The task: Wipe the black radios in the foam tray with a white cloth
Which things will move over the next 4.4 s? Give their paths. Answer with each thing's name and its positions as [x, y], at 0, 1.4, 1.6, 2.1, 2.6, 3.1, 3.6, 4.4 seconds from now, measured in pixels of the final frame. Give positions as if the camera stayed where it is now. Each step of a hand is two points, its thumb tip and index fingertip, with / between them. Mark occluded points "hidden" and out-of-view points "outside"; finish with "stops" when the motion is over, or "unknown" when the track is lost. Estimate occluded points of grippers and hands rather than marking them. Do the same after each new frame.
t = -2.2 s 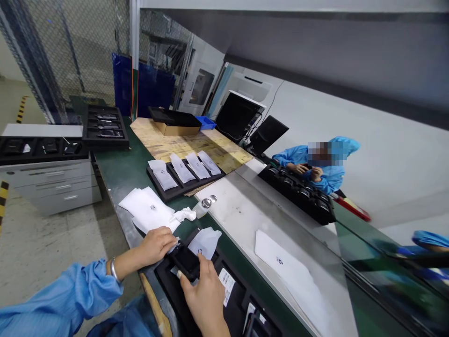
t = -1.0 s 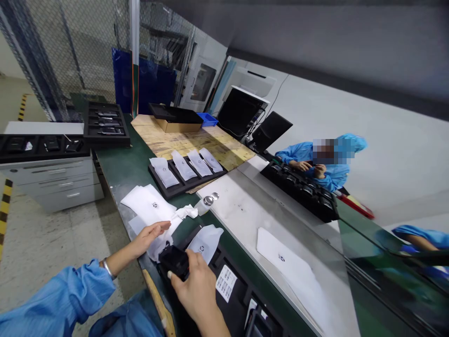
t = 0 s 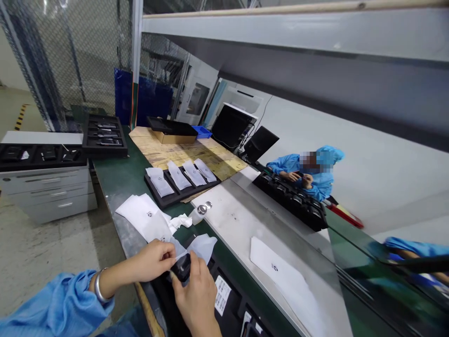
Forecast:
black handheld radio: [182, 268] [211, 305] hidden hidden hidden hidden hidden hidden
white translucent bag: [175, 249] [211, 309] [231, 315] [233, 308] [229, 298] stops
left hand: [174, 260]/[171, 266] [218, 318]/[226, 272] [223, 326]/[226, 266] [236, 304]/[232, 261] [190, 253]/[193, 253] [156, 233]/[160, 226] [156, 230]/[158, 221] [156, 229]/[157, 220]
right hand: [177, 274]/[188, 252] [223, 306]/[220, 306] [249, 306]/[241, 313] outside outside/[246, 318] outside/[244, 318] outside outside

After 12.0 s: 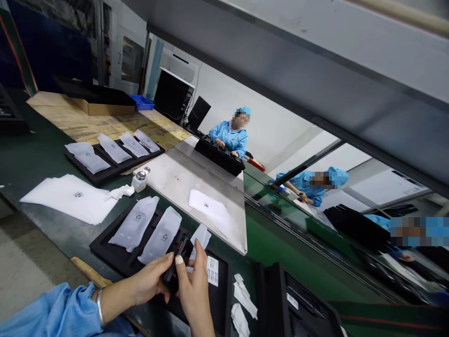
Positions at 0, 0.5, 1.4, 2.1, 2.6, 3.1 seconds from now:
black handheld radio: [178, 262] [147, 259] [149, 244] [118, 213] [109, 222] [114, 220]
white translucent bag: hidden hidden [81, 206] [75, 205] [78, 208] [101, 217]
left hand: [175, 254]/[185, 263] [142, 240]/[152, 270] [100, 212]/[97, 212] [97, 204]/[101, 208] [97, 207]/[99, 213] [103, 224]/[116, 208]
right hand: [183, 259]/[196, 240] [167, 267]/[167, 232] [149, 252]/[157, 231] [116, 221]/[130, 209] [108, 227]/[120, 210] [109, 231]/[120, 209]

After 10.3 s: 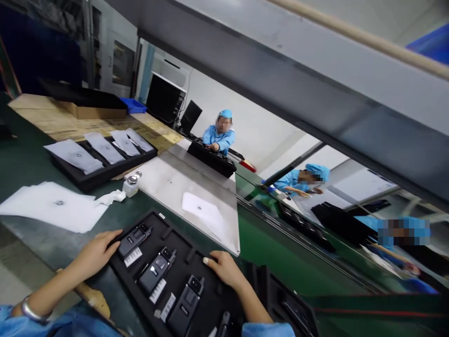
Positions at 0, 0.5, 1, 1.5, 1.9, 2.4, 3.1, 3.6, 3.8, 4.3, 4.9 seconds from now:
black foam tray: [175, 279] [157, 265] [160, 269] stops
black handheld radio: [134, 241] [117, 234] [123, 236] [115, 238] [115, 237] [109, 230] [101, 231] [111, 230] [115, 229] [123, 228] [129, 229]
black handheld radio: [156, 271] [143, 255] [142, 259] [142, 259] [142, 259] [142, 259] [142, 259] [142, 259] [142, 259] [142, 259] [149, 259]
white printed label: [133, 256] [118, 249] hidden hidden hidden [120, 252] [121, 249] [134, 226] [137, 226] hidden hidden
white printed label: [158, 290] [147, 275] [134, 270] stops
left hand: [122, 242]/[125, 232] [103, 238]/[104, 228] [125, 240]/[126, 225] [126, 242]/[134, 217] [128, 241]/[133, 213] [119, 224]/[112, 202] [107, 235]/[101, 210] [119, 234]/[116, 211] [120, 233]/[120, 210] [139, 228]/[143, 208] [156, 251]/[153, 220]
right hand: [205, 258]/[212, 267] [201, 249]/[201, 245] [160, 258]/[169, 245] [144, 253]/[159, 234] [143, 252]/[158, 236] [149, 246]/[146, 235] [128, 239]/[125, 234] [144, 223]/[145, 216] [152, 226]/[150, 224] [164, 263]/[169, 250] [171, 274]/[167, 265]

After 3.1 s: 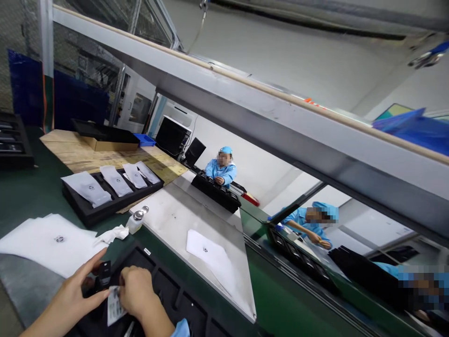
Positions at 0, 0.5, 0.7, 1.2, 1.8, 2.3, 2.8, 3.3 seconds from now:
black handheld radio: [100, 279] [112, 278] [118, 278] [125, 277] [132, 279] stops
black handheld radio: [143, 324] [143, 324] [143, 324] [143, 324] [152, 325] [123, 305] [126, 303] [158, 308]
white printed label: [116, 304] [134, 270] [138, 271] hidden hidden hidden hidden hidden
white printed label: [129, 329] [129, 329] [129, 329] [129, 329] [129, 329] outside [159, 294] hidden
left hand: [105, 283]/[103, 250] [118, 282]/[119, 251] [119, 281]/[123, 250] [141, 274]/[147, 248] [158, 311]/[158, 265] [129, 308]/[124, 265] [131, 310]/[134, 267] [166, 299]/[171, 265]
right hand: [125, 289]/[122, 281] [145, 267]/[147, 258] [155, 273]/[153, 269] [166, 330]/[172, 310] outside/[168, 333] outside/[143, 331] [170, 294]/[172, 284] [197, 329]/[200, 322]

